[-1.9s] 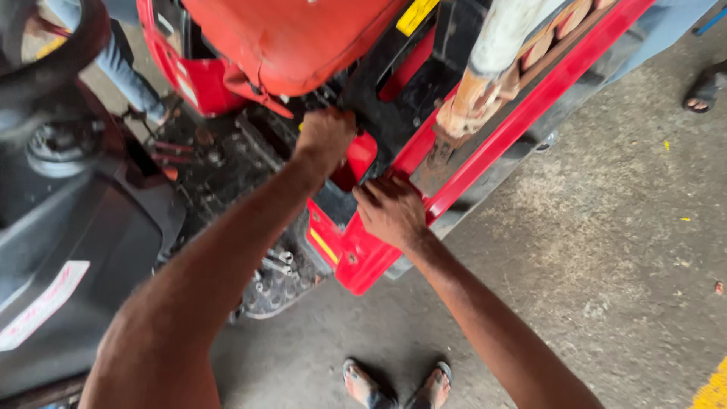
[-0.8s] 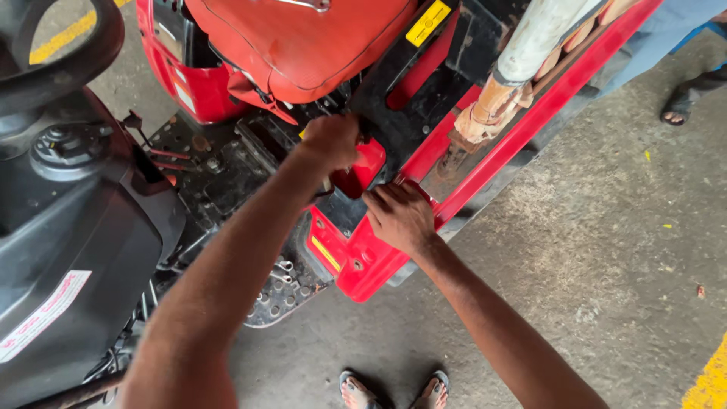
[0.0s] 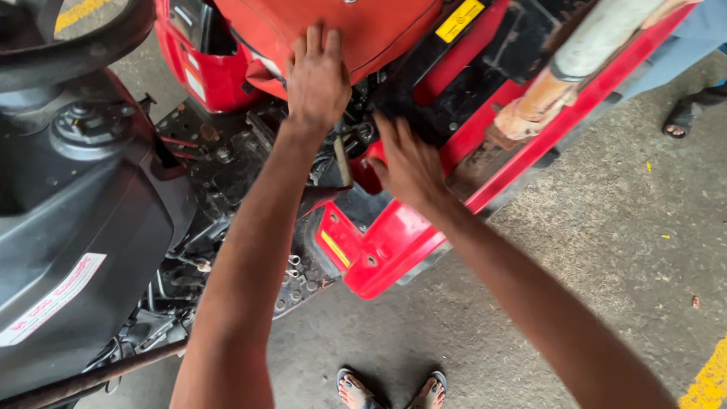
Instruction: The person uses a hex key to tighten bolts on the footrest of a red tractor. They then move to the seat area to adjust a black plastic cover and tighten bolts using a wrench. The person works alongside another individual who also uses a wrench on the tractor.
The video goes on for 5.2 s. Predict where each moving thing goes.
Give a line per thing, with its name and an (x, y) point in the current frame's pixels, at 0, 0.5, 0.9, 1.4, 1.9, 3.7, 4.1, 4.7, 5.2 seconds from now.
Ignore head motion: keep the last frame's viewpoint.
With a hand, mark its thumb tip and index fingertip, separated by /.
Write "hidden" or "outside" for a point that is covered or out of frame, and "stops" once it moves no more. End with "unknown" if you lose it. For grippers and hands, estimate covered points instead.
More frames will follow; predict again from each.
left hand: (341, 68)/(332, 46) (334, 95)/(314, 33) (335, 103)/(313, 34) (328, 105)/(310, 33) (328, 103)/(309, 36) (354, 74)/(331, 19) unknown
right hand: (373, 161)/(381, 116) (359, 138)/(371, 114) (362, 149)/(372, 125) (364, 150)/(375, 127) (371, 152)/(375, 129) (350, 133)/(374, 117) (360, 144)/(372, 125) (359, 141)/(373, 123) (365, 149)/(374, 126)

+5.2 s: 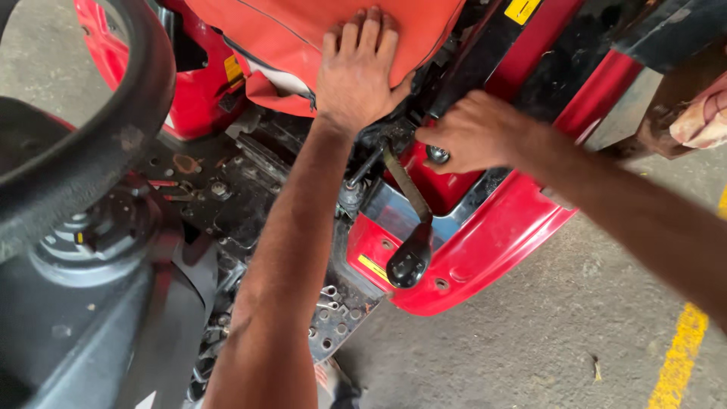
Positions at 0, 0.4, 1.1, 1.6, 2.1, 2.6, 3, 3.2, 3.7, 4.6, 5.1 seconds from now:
right hand: (432, 168)/(437, 138) (433, 177)/(439, 138) (429, 172)/(434, 136) (435, 175)/(429, 137) (423, 168)/(441, 132) (424, 162)/(444, 135) (463, 137)/(471, 112) (498, 89)/(506, 66) (472, 94)/(478, 63) (468, 88)/(478, 60) (468, 88)/(478, 59)

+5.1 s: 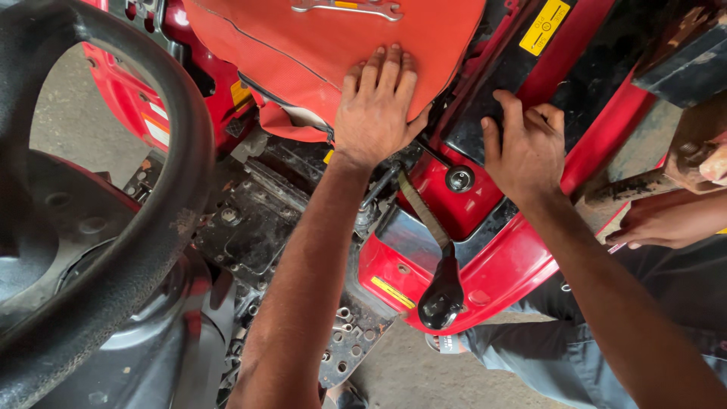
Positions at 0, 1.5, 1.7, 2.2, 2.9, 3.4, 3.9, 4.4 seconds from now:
left hand: (425, 108)/(405, 54) (426, 107)/(406, 54) (426, 107)/(405, 55) (426, 107)/(405, 53) (470, 185)/(462, 167) (480, 189)/(465, 166) (471, 191)/(462, 164) (477, 173)/(453, 157)
right hand: (487, 120)/(497, 93) (493, 120)/(497, 96) (497, 119)/(498, 95) (502, 117)/(501, 94) (505, 119)/(504, 100) (505, 120)/(505, 99) (523, 110)/(542, 71) (519, 112)/(527, 78)

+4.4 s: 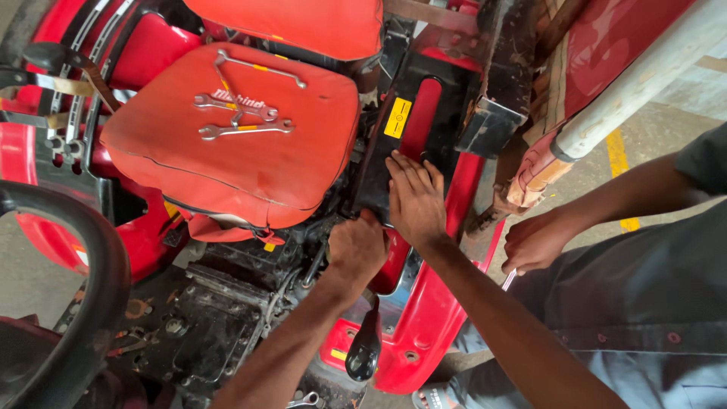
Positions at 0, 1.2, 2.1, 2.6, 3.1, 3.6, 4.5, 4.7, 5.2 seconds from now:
small round black lever knob: hidden (368, 240) (369, 239) (369, 239) (387, 223) (373, 219) hidden hidden hidden
left hand: (385, 233)/(363, 224) (363, 246)/(363, 222) (384, 152)/(393, 122) (380, 163)/(392, 137) (387, 216)/(393, 222) (370, 204)/(380, 221) (382, 234)/(374, 238) (379, 245)/(378, 239) (379, 240)/(376, 230)
right hand: (394, 182)/(390, 158) (394, 184)/(391, 179) (399, 192)/(399, 188) (400, 191)/(399, 187) (400, 190)/(397, 187) (399, 189)/(396, 187) (396, 192)/(396, 193) stops

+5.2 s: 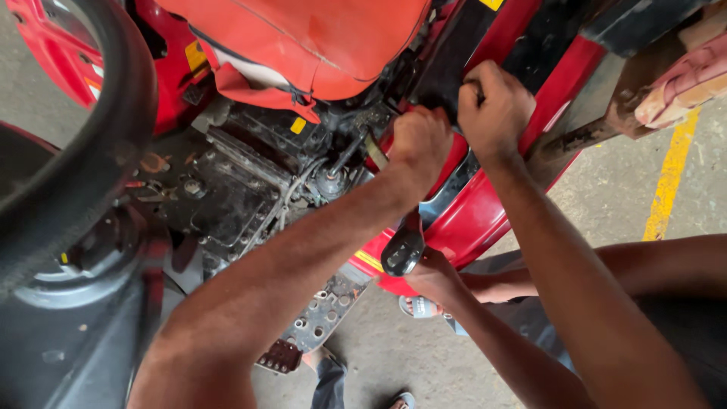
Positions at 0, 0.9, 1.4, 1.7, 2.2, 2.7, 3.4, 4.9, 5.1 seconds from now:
left hand: (430, 140)/(429, 128) (442, 117)/(433, 129) (432, 145)/(427, 135) (415, 150)/(422, 133) (442, 133)/(434, 141) (434, 128)/(426, 125) (434, 137)/(427, 131) (447, 148)/(434, 122) (443, 133)/(409, 123)

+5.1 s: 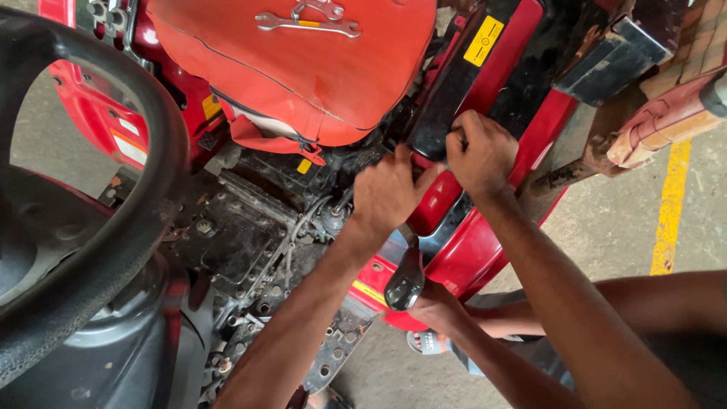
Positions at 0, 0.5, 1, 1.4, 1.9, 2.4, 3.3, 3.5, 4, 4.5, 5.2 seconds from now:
small steel wrench with yellow band: hidden hidden hidden hidden hidden hidden hidden hidden hidden (329, 244) (323, 197)
left hand: (438, 174)/(406, 165) (429, 150)/(419, 150) (327, 44)/(318, 6) (330, 54)/(297, 15) (324, 173)/(302, 144) (438, 317)/(436, 305) (412, 320)/(416, 301) (395, 309)/(404, 294) (392, 322)/(393, 308) (331, 257)/(340, 254) (318, 220)/(325, 206)
right hand: (459, 130)/(461, 129) (458, 130)/(460, 129) (458, 130)/(460, 130) (458, 128)/(460, 129) (463, 132)/(460, 131) (467, 135)/(459, 129) (465, 135)/(461, 131) (466, 136)/(461, 132) (463, 135)/(461, 132) (462, 129)/(454, 124) (329, 178)/(325, 175)

